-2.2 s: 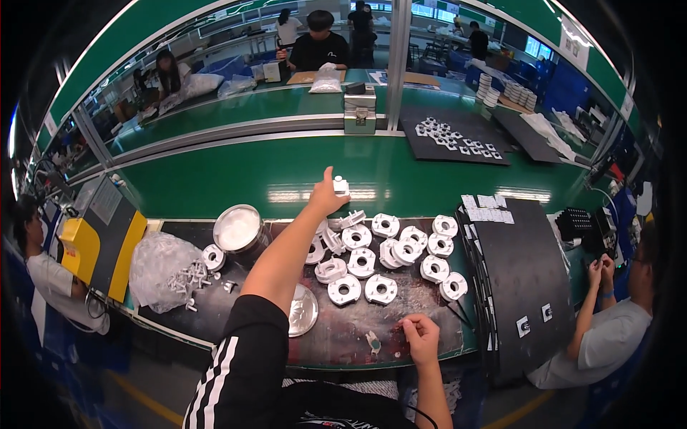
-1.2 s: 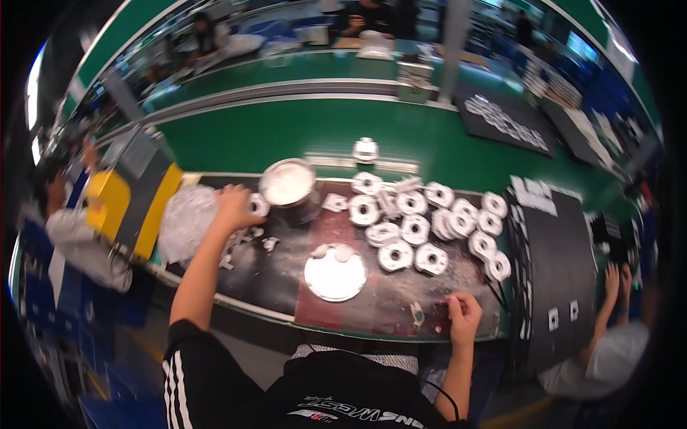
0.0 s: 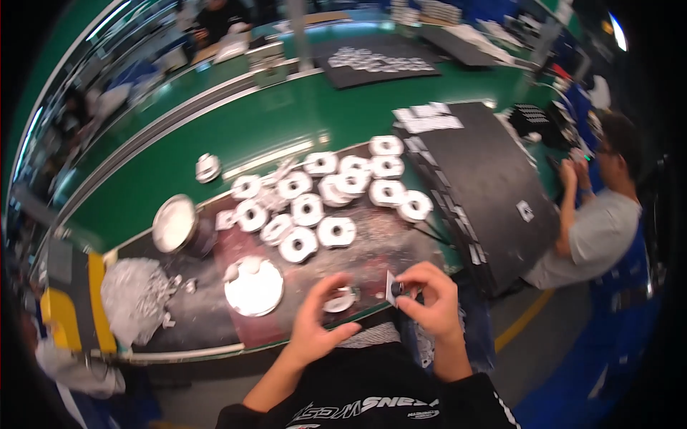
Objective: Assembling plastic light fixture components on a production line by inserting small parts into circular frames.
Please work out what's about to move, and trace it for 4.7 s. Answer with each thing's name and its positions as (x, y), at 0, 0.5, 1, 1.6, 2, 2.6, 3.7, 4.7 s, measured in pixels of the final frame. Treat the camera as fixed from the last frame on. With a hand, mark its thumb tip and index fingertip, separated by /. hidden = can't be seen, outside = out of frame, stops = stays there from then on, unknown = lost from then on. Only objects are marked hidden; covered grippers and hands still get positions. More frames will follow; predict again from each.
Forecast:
white circular plastic frame: (339, 299) (335, 287) (337, 293) (335, 294) (328, 292) (342, 275) (327, 290) (319, 298)
small white square plate with black ring: (394, 289) (338, 306) (311, 287) (327, 296) (300, 299) (301, 305) (306, 299) (318, 296)
left hand: (360, 327)/(341, 276) (341, 324)/(328, 294) (309, 297)/(302, 274) (326, 305)/(323, 289) (303, 313)/(287, 290) (306, 318)/(291, 298) (311, 312)/(300, 296) (314, 312)/(315, 297)
right hand: (400, 299)/(403, 279) (345, 321)/(343, 298) (347, 312)/(345, 264) (345, 314)/(339, 274) (335, 305)/(333, 286) (365, 276)/(359, 264) (344, 306)/(330, 269) (329, 315)/(319, 277)

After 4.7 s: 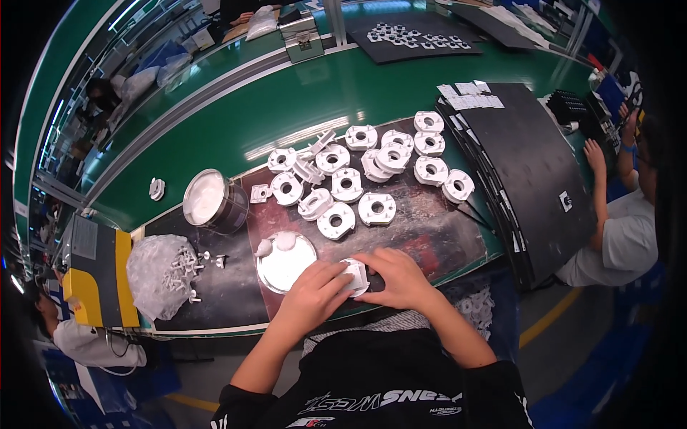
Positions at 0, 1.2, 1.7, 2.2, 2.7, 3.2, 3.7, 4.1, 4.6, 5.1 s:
small white square plate with black ring: (352, 276) (355, 277) (359, 278) (361, 277) (360, 278) (362, 279) (360, 277) (362, 276) (361, 272) (367, 267)
left hand: (346, 293)/(349, 277) (369, 298)/(340, 258) (371, 295)/(346, 260) (370, 294)/(345, 261) (371, 295)/(352, 270) (371, 297)/(355, 275) (370, 297)/(341, 266) (372, 296)/(348, 269) (371, 292)/(354, 272) (237, 271)/(222, 262)
right hand: (361, 297)/(354, 256) (363, 290)/(358, 270) (369, 291)/(360, 281) (369, 291)/(360, 280) (372, 290)/(362, 275) (374, 291)/(364, 277) (366, 292)/(356, 279) (368, 291)/(355, 278) (379, 285)/(364, 276) (385, 283)/(370, 271)

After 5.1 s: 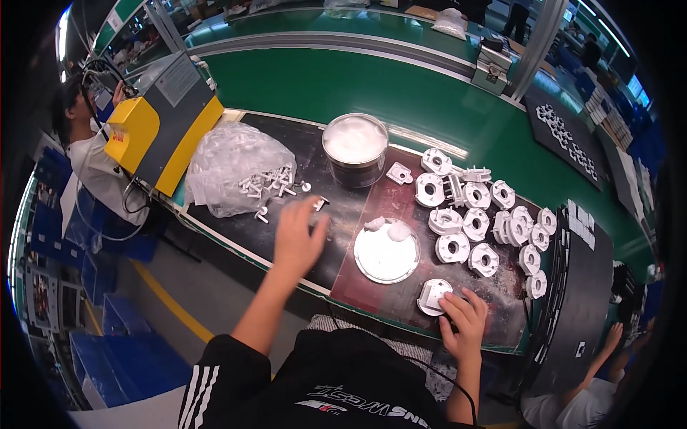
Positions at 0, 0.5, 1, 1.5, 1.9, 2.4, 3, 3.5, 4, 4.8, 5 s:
white plastic pin with round head: (319, 205) (324, 214) (407, 302) (379, 283) (394, 228) (392, 227) (431, 282) (445, 309) (465, 293) (443, 285) (442, 284)
left hand: (329, 223)/(321, 205) (317, 226)/(312, 226) (393, 306)/(390, 287) (379, 292)/(372, 274) (346, 262)/(342, 255) (348, 263)/(345, 256) (388, 302)/(402, 295) (429, 316)/(432, 313) (435, 318)/(432, 278) (428, 316)/(435, 278) (428, 316)/(435, 278)
right hand: (443, 319)/(443, 303) (441, 322)/(446, 303) (403, 307)/(400, 292) (397, 286)/(394, 276) (400, 230)/(400, 225) (396, 227)/(399, 223) (426, 292)/(416, 284) (451, 311)/(444, 296) (467, 291)/(461, 288) (446, 279)/(444, 277) (443, 282)/(443, 282)

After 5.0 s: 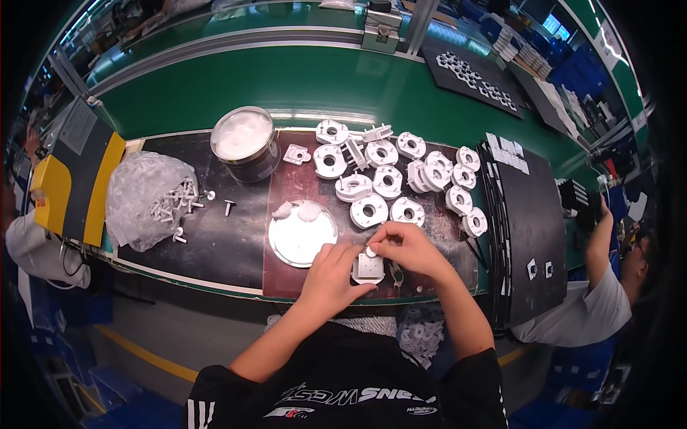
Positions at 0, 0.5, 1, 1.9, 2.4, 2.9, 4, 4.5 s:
white circular plastic frame: (367, 267) (369, 267) (365, 268) (372, 260) (322, 255) (176, 114) (209, 102) (197, 94)
small white square plate with black ring: (369, 266) (370, 266) (364, 266) (372, 258) (331, 256) (174, 111) (208, 100) (197, 91)
white plastic pin with round head: (371, 251) (373, 252) (378, 253) (377, 246) (249, 159) (169, 102) (204, 96) (196, 74)
left hand: (369, 286)/(362, 247) (370, 286)/(363, 249) (356, 286)/(354, 250) (371, 280)/(363, 238) (308, 284)/(312, 224) (191, 125)/(170, 108) (214, 108)/(188, 101) (257, 233)/(257, 205)
right hand: (372, 248)/(372, 248) (373, 250)/(374, 250) (363, 249)/(362, 243) (525, 271)/(534, 261) (521, 269)/(530, 260) (523, 274)/(531, 263) (524, 269)/(532, 260) (392, 249)/(397, 225)

